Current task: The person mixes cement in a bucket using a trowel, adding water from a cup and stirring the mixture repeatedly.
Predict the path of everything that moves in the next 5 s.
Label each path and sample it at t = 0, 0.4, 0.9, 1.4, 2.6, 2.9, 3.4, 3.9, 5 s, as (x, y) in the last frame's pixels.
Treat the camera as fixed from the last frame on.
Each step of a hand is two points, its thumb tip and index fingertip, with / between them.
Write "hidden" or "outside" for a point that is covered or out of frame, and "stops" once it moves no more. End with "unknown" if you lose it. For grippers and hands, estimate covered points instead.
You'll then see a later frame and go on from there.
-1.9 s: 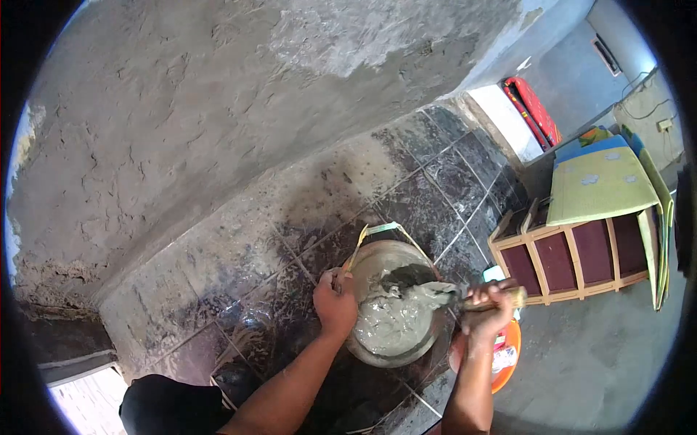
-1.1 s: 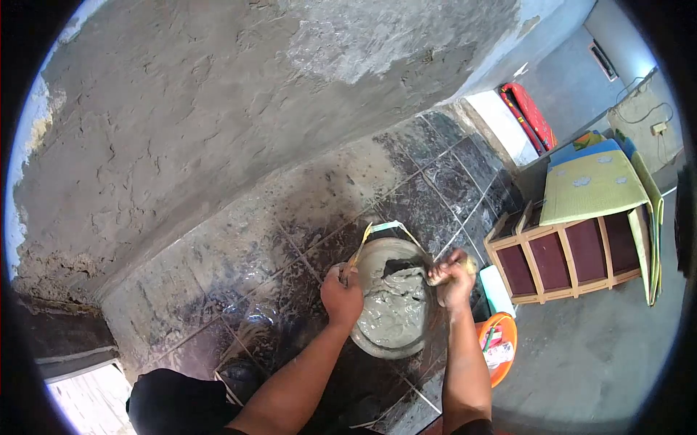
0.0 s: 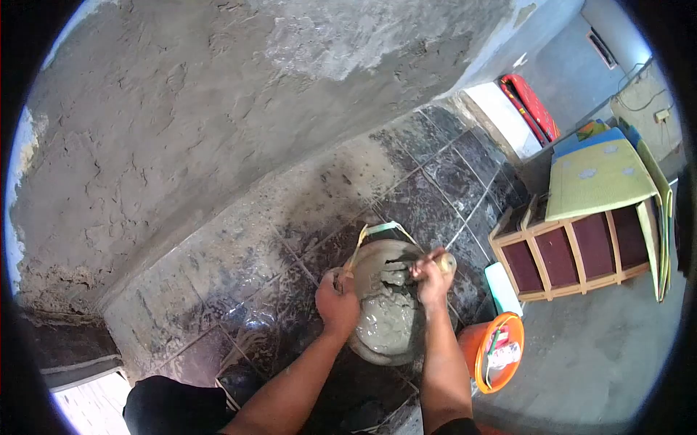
cement-coated bucket: (390, 303) (392, 306) (393, 304) (389, 303) (394, 309) (395, 306) (379, 289) (351, 275) (348, 280)
wooden-handled trowel: (414, 272) (418, 278) (468, 289) (405, 278) (473, 289) (462, 294) (472, 279) (428, 266) (382, 293)
left hand: (347, 275)/(342, 273) (346, 276)/(340, 273) (347, 276)/(341, 272) (348, 276)/(341, 272) (355, 327)/(335, 315) (367, 347)/(342, 330) (331, 276)/(335, 259) (347, 219)/(363, 210) (285, 276)/(284, 272)
right hand: (424, 262)/(429, 256) (433, 264)/(438, 258) (505, 287)/(509, 282) (411, 273)/(416, 268) (513, 284)/(518, 280) (508, 289)/(513, 286) (538, 268)/(524, 271) (495, 250)/(486, 251) (415, 292)/(418, 292)

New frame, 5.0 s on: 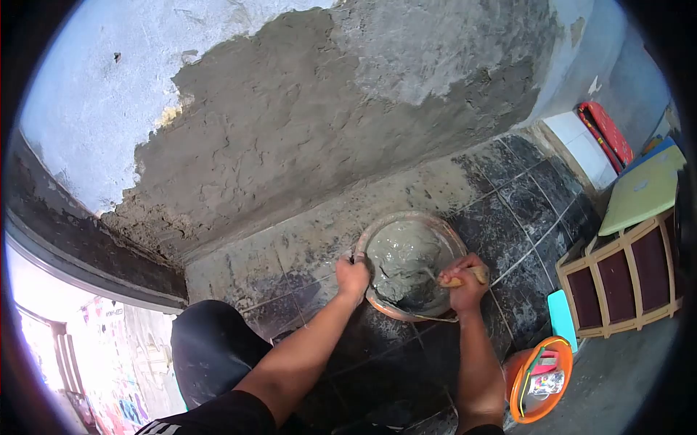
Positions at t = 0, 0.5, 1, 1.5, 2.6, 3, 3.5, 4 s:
wooden-handled trowel: (436, 279) (462, 276) (419, 256) (440, 277) stops
white printed plastic cup: (546, 384) (546, 384) (546, 384) (546, 384) (545, 380) (577, 376) (549, 380) (541, 381)
right hand: (458, 270)/(461, 271) (490, 255)/(495, 257) (425, 241)/(429, 244) (456, 268)/(459, 269) (543, 383)/(551, 385) (565, 387)/(573, 395) (541, 396)/(552, 387) (534, 395)/(543, 386)

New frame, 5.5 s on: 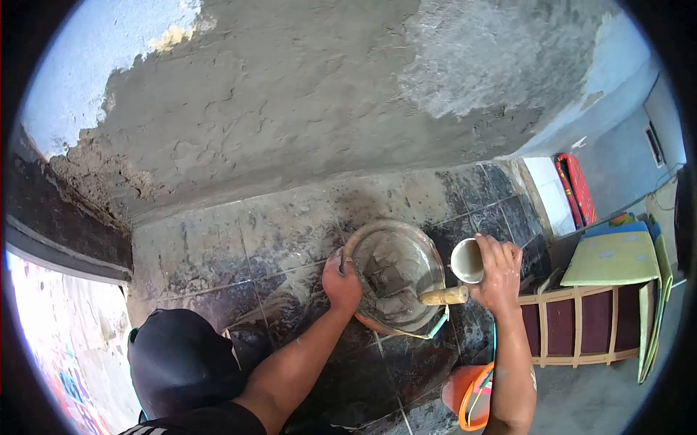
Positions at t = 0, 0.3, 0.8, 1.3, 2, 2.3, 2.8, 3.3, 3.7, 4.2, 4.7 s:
wooden-handled trowel: (423, 297) (423, 297) (423, 297) (423, 297) (423, 297) (423, 297) (422, 294) (443, 283) (431, 251) (412, 260) (438, 292)
white printed plastic cup: (469, 261) (461, 256) (463, 253) (487, 243) (524, 394) (501, 395) (488, 397) stops
right hand: (473, 283)/(483, 236) (472, 281)/(475, 231) (474, 278)/(475, 227) (481, 262)/(509, 220) (518, 391)/(538, 393) (499, 392)/(520, 393) (439, 282)/(447, 277) (477, 261)/(483, 266) (470, 234)/(475, 239) (438, 241)/(443, 246) (477, 285)/(479, 291)

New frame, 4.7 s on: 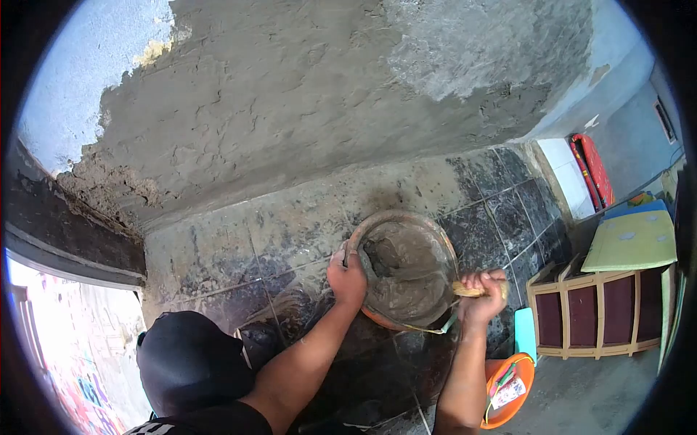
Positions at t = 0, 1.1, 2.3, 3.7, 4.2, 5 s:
wooden-handled trowel: (449, 284) (426, 276) (422, 265) (417, 258) (470, 265) (415, 287)
right hand: (488, 275)/(491, 281) (451, 258)/(456, 262) (452, 241)/(454, 247) (441, 237)/(447, 239) (516, 250)/(518, 256) (452, 289)/(450, 296)

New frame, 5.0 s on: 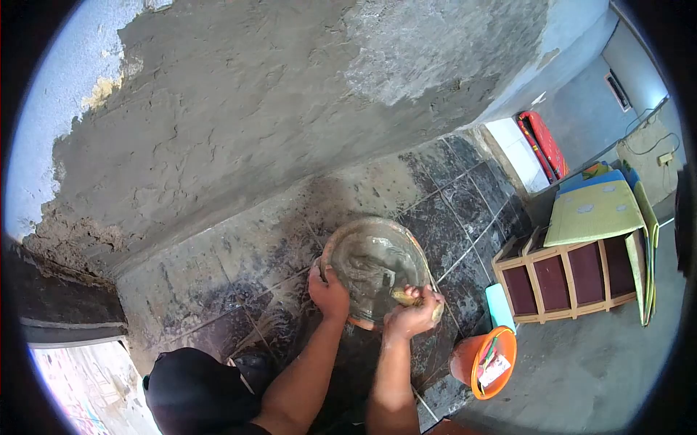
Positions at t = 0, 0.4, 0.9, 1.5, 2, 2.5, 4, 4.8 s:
cement-coated bucket: (376, 273) (370, 272) (385, 257) (386, 253) (385, 249) (392, 255) (375, 247) (372, 248)
wooden-handled trowel: (392, 289) (438, 277) (441, 273) (423, 247) (416, 226) (451, 271) (411, 273) (401, 237)
left hand: (328, 267)/(319, 259) (327, 267)/(320, 258) (344, 226)/(341, 221) (348, 221)/(345, 216) (348, 221)/(344, 218) (341, 243)/(330, 241) (349, 269)/(327, 244) (350, 268)/(332, 240)
right hand: (430, 288)/(429, 295) (489, 271)/(491, 279) (478, 261)/(480, 267) (447, 222)/(448, 229) (441, 203)/(444, 210) (491, 262)/(494, 267) (444, 257)/(448, 263) (427, 216)/(430, 220)

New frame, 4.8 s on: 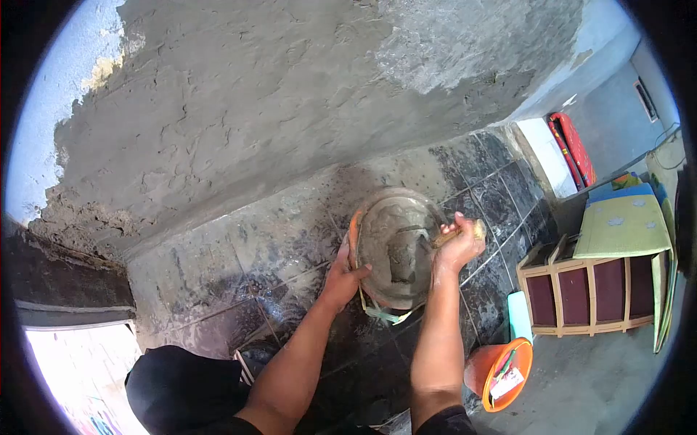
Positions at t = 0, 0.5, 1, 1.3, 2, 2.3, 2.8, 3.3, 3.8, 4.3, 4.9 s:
cement-coated bucket: (399, 249) (402, 248) (406, 246) (405, 248) (398, 243) (401, 232) (412, 226) (418, 232) (415, 226) (393, 219) (395, 220)
wooden-handled trowel: (430, 238) (462, 268) (444, 258) (439, 253) (429, 239) (457, 234) (404, 209) (424, 225) (452, 235) (415, 176) (390, 187)
right hand: (461, 217)/(463, 222) (501, 256)/(504, 259) (471, 247)/(472, 249) (459, 234)/(463, 238) (454, 219)/(459, 223) (495, 218)/(499, 218) (408, 195)/(416, 201) (434, 220)/(440, 220) (473, 217)/(475, 215) (439, 156)/(443, 157) (399, 165)/(404, 166)

